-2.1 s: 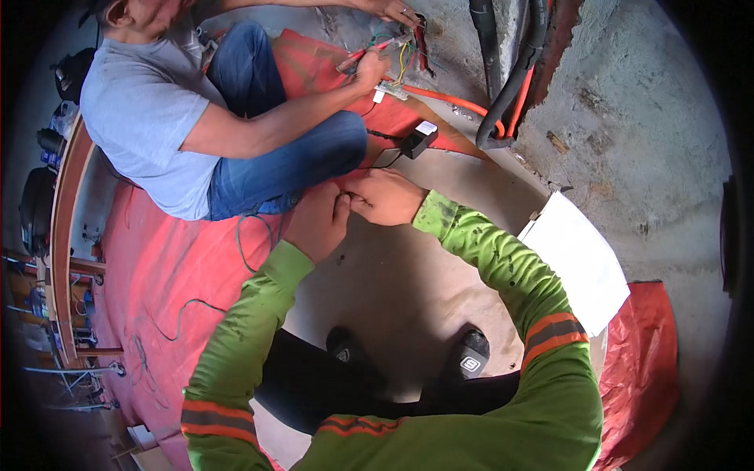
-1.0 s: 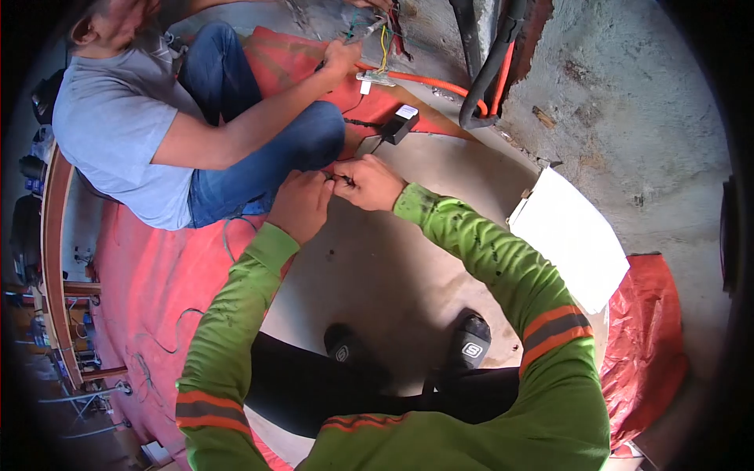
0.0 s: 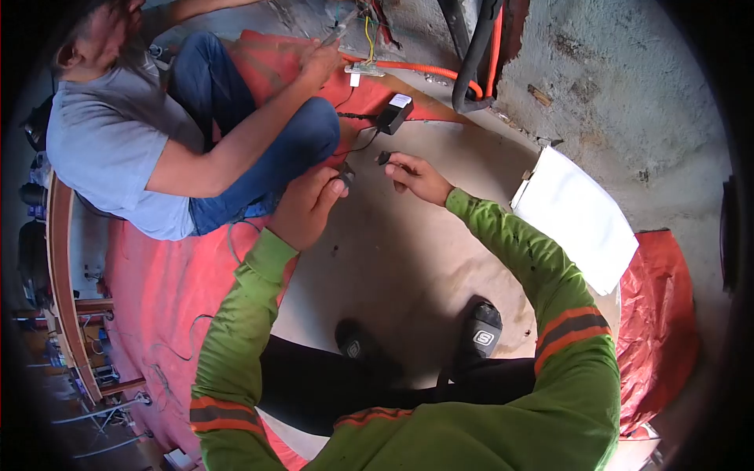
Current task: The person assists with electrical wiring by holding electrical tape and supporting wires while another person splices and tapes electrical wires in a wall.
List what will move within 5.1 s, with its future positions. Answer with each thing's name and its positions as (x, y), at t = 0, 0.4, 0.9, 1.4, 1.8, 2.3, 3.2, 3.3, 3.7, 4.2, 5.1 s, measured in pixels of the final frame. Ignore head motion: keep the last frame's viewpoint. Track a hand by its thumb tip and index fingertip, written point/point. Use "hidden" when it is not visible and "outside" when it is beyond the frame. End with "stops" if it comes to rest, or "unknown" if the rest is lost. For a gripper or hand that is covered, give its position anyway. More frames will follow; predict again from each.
black electrical tape roll: (345, 177) (336, 191) (334, 192) (333, 192) (339, 196) stops
small piece of black tape: (384, 158) (404, 173) (423, 188) (436, 199) (439, 195) (434, 160) hidden hidden hidden hidden hidden
left hand: (336, 182)/(340, 186) (328, 200)/(330, 203) (330, 200)/(330, 201) (331, 204)/(328, 203) (337, 203)/(334, 205) (339, 207)/(335, 208) stops
right hand: (387, 168)/(382, 172) (423, 203)/(429, 198) (430, 205)/(437, 194) (438, 203)/(446, 197) (445, 193)/(448, 196) (435, 161)/(431, 161) (434, 167)/(432, 165) (435, 169)/(435, 166) (433, 174)/(438, 173) (436, 179)/(435, 179) (434, 182)/(436, 178)

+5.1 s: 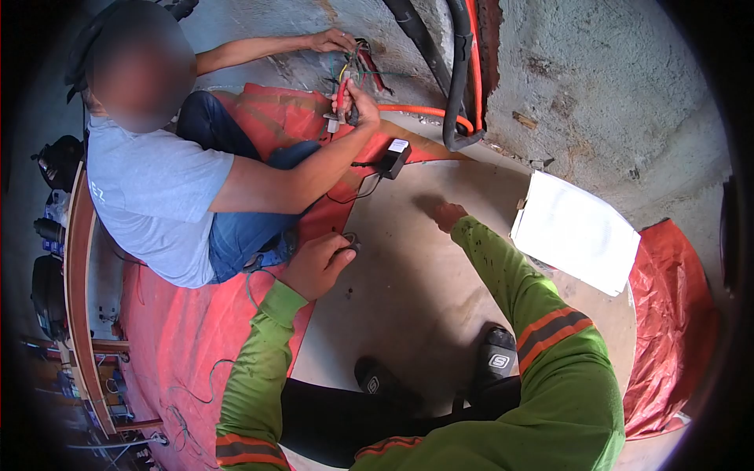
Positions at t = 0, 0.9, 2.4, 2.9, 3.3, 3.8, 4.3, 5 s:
black electrical tape roll: (351, 243) (354, 243) (355, 244) (357, 243) (374, 271) (419, 340) (415, 325) (413, 321)
left hand: (352, 253)/(348, 250) (354, 252)/(350, 250) (356, 253)/(351, 251) (358, 252)/(353, 251) (373, 279)/(368, 273) (414, 356)/(404, 344) (408, 344)/(402, 330) (407, 341)/(402, 328)

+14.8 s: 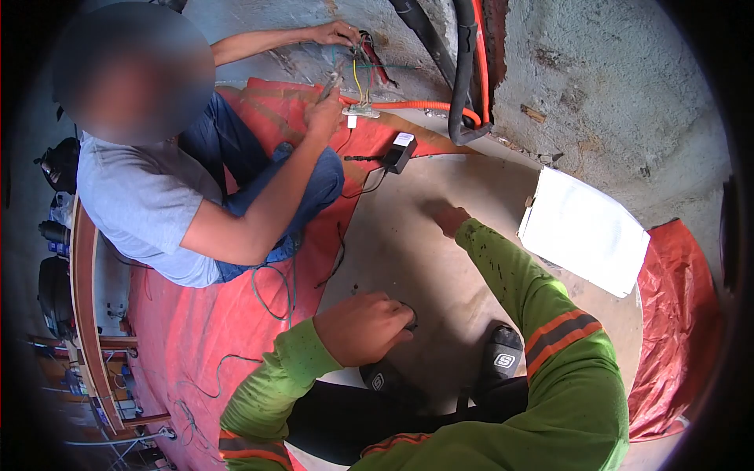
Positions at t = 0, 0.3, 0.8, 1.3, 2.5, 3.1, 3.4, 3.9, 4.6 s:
right hand: (446, 225)/(442, 224) (446, 225)/(441, 222) (445, 225)/(442, 224) (446, 227)/(439, 223) (439, 221)/(420, 210) (444, 224)/(428, 215) (446, 224)/(432, 217) (447, 227)/(436, 222) (446, 226)/(441, 223)

